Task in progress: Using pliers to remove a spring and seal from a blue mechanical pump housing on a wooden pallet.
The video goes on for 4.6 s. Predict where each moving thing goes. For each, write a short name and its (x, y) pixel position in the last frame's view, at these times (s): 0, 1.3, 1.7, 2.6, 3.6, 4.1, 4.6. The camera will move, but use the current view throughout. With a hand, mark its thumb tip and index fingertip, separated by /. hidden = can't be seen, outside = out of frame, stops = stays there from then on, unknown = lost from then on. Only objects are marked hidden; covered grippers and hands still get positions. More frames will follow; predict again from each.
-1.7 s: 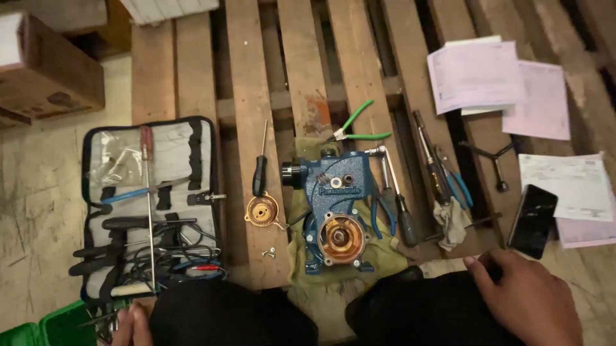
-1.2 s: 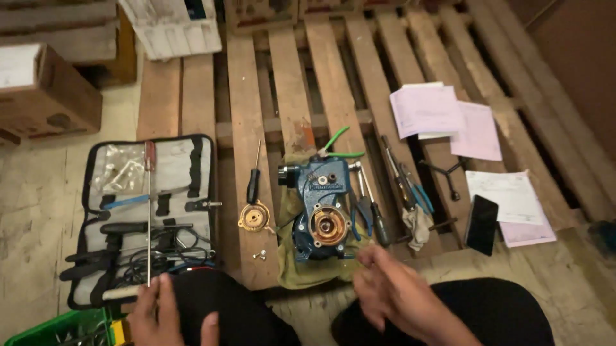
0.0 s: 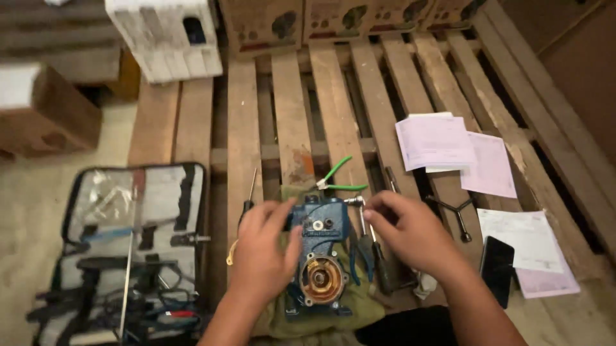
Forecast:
metal coil spring: (307, 225) hidden hidden hidden (313, 217) (311, 217) (321, 220)
small black seal ring: (328, 224) (328, 224) (336, 216) (350, 201) (348, 214) (344, 217) (340, 218)
left hand: (299, 228)/(293, 199) (316, 229)/(316, 206) (316, 225)/(317, 205) (319, 222)/(320, 203) (320, 225)/(316, 206) (315, 224)/(317, 212) (330, 230)/(331, 212)
right hand: (366, 213)/(364, 217) (339, 234)/(334, 214) (345, 229)/(336, 205) (359, 201)/(348, 198) (348, 221)/(345, 210) (347, 224)/(342, 212) (343, 229)/(340, 213)

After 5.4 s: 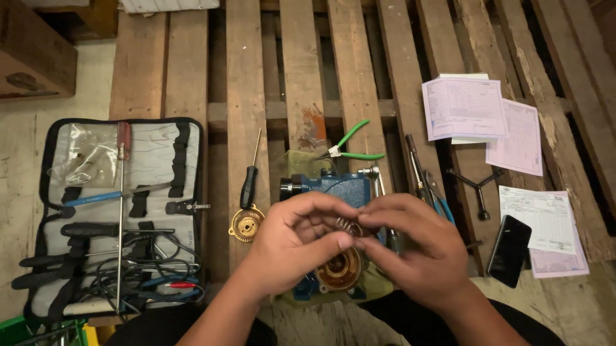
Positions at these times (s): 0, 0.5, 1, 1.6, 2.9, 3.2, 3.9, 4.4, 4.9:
metal coil spring: (347, 226) (346, 233) (346, 234) (352, 239) stops
left hand: (350, 240)/(355, 215) (358, 246)/(353, 221) (353, 245)/(351, 222) (363, 258)/(356, 227) (361, 255)/(360, 233) (359, 249)/(356, 226) (354, 246)/(355, 228) stops
right hand: (356, 242)/(360, 219) (357, 246)/(360, 227) (369, 244)/(362, 225) (375, 245)/(370, 226) (372, 244)/(363, 226) (366, 233)/(357, 226) (368, 239)/(357, 230) (364, 239)/(367, 243) (363, 243)/(363, 239)

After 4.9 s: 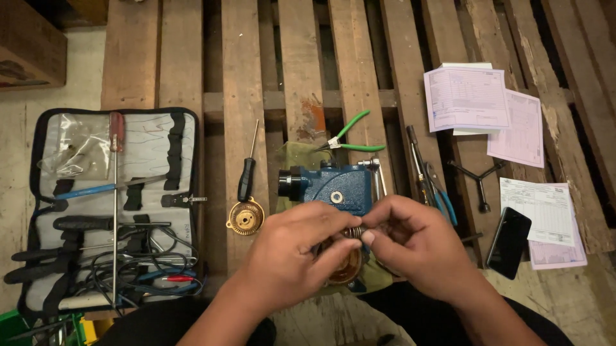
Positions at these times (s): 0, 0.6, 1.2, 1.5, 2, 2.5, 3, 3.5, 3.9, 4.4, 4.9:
metal coil spring: (354, 232) (349, 233) (299, 184) (291, 179) (259, 171) (259, 172) (280, 174) (285, 177) (285, 177) (285, 178) (296, 180)
left hand: (355, 241)/(358, 222) (354, 241)/(357, 218) (306, 193)/(299, 182) (297, 189)/(289, 175) (265, 181)/(258, 167) (266, 183)/(257, 169) (286, 185)/(277, 172) (290, 189)/(284, 174) (290, 190)/(284, 175) (290, 189)/(284, 174) (299, 193)/(296, 175)
right hand: (365, 236)/(364, 232) (360, 231)/(349, 225) (383, 185)/(381, 177) (374, 186)/(375, 182) (369, 183)/(369, 176) (365, 184)/(366, 177) (388, 187)/(388, 180) (390, 188)/(388, 181) (387, 188)/(387, 183) (387, 189)/(386, 184) (358, 207)/(350, 186)

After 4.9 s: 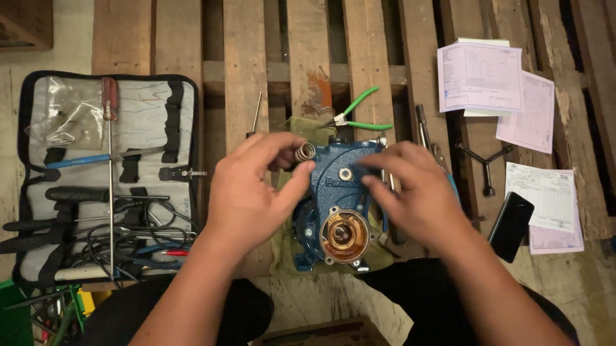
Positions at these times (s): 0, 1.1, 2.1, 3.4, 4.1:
metal coil spring: (305, 152) (297, 147) (327, 171) (349, 199) (351, 202)
silver metal washer: (345, 174) (376, 163) (374, 170) (358, 196) (359, 200)
left hand: (308, 166)/(306, 146) (299, 159)/(298, 139) (326, 184)/(330, 159) (349, 211)/(344, 209) (352, 215)/(340, 217)
right hand: (367, 184)/(360, 162) (371, 167)/(377, 164) (374, 177)/(378, 173) (360, 204)/(356, 193) (363, 204)/(357, 197)

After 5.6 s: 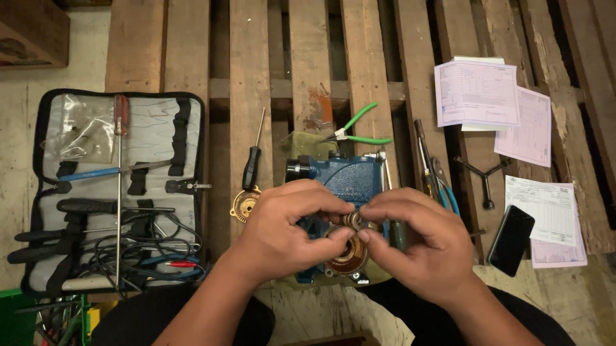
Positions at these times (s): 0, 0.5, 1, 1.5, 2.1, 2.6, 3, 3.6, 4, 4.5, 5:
metal coil spring: (352, 221) (353, 222) (351, 223) (348, 225) (351, 227) (350, 220) (354, 221) (352, 228) (353, 226) (357, 231) (358, 245)
silver metal washer: (357, 220) (358, 222) (357, 223) (355, 225) (357, 228) (357, 222) (361, 221) (360, 226) (359, 223) (361, 231) (366, 247)
left hand: (349, 228)/(352, 210) (350, 230)/(353, 211) (350, 230)/(353, 212) (352, 232)/(349, 216) (348, 235)/(353, 217) (351, 225)/(349, 211) (355, 230)/(351, 218) (354, 238)/(351, 225) (353, 236)/(351, 219) (356, 235)/(366, 214) (370, 256)/(369, 238)
right hand: (362, 233)/(363, 215) (362, 233)/(364, 213) (361, 235)/(362, 215) (358, 236)/(357, 215) (361, 244)/(362, 217) (363, 234)/(359, 206) (363, 236)/(366, 206) (362, 237)/(358, 218) (364, 234)/(360, 218) (366, 234)/(365, 224) (373, 242)/(369, 237)

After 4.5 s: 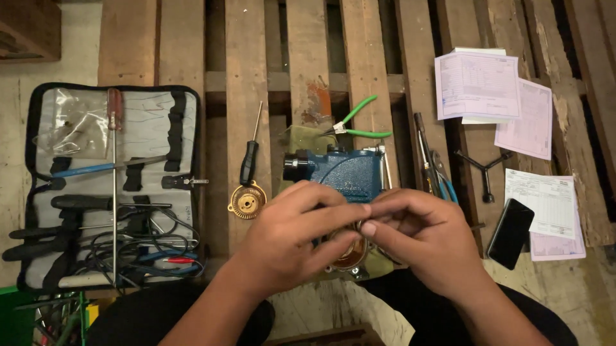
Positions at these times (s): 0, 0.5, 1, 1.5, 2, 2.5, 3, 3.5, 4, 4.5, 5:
metal coil spring: (356, 226) (358, 240) (349, 245) (349, 246) (361, 236) (368, 241) (365, 236) (364, 234) (362, 234) (358, 237) (348, 247)
silver metal washer: (361, 226) (366, 242) (357, 245) (352, 246) (357, 245) (362, 242) (369, 240) (366, 236) (363, 232) (360, 234) (351, 247)
left hand: (355, 230)/(366, 209) (370, 252)/(369, 233) (358, 255)/(362, 243) (350, 251)/(355, 246) (352, 235)/(369, 228) (359, 252)/(369, 232) (363, 251)/(362, 236) (360, 245)/(365, 223) (355, 246)/(361, 224) (353, 242)/(363, 230) (347, 255)/(355, 244)
right hand: (366, 228)/(365, 219) (373, 237)/(369, 231) (359, 240)/(360, 237) (359, 241)/(355, 239) (373, 229)/(362, 227) (373, 229)/(361, 224) (381, 228)/(358, 225) (371, 244)/(368, 221) (364, 253)/(367, 224) (364, 246)/(362, 228) (358, 249)/(356, 244)

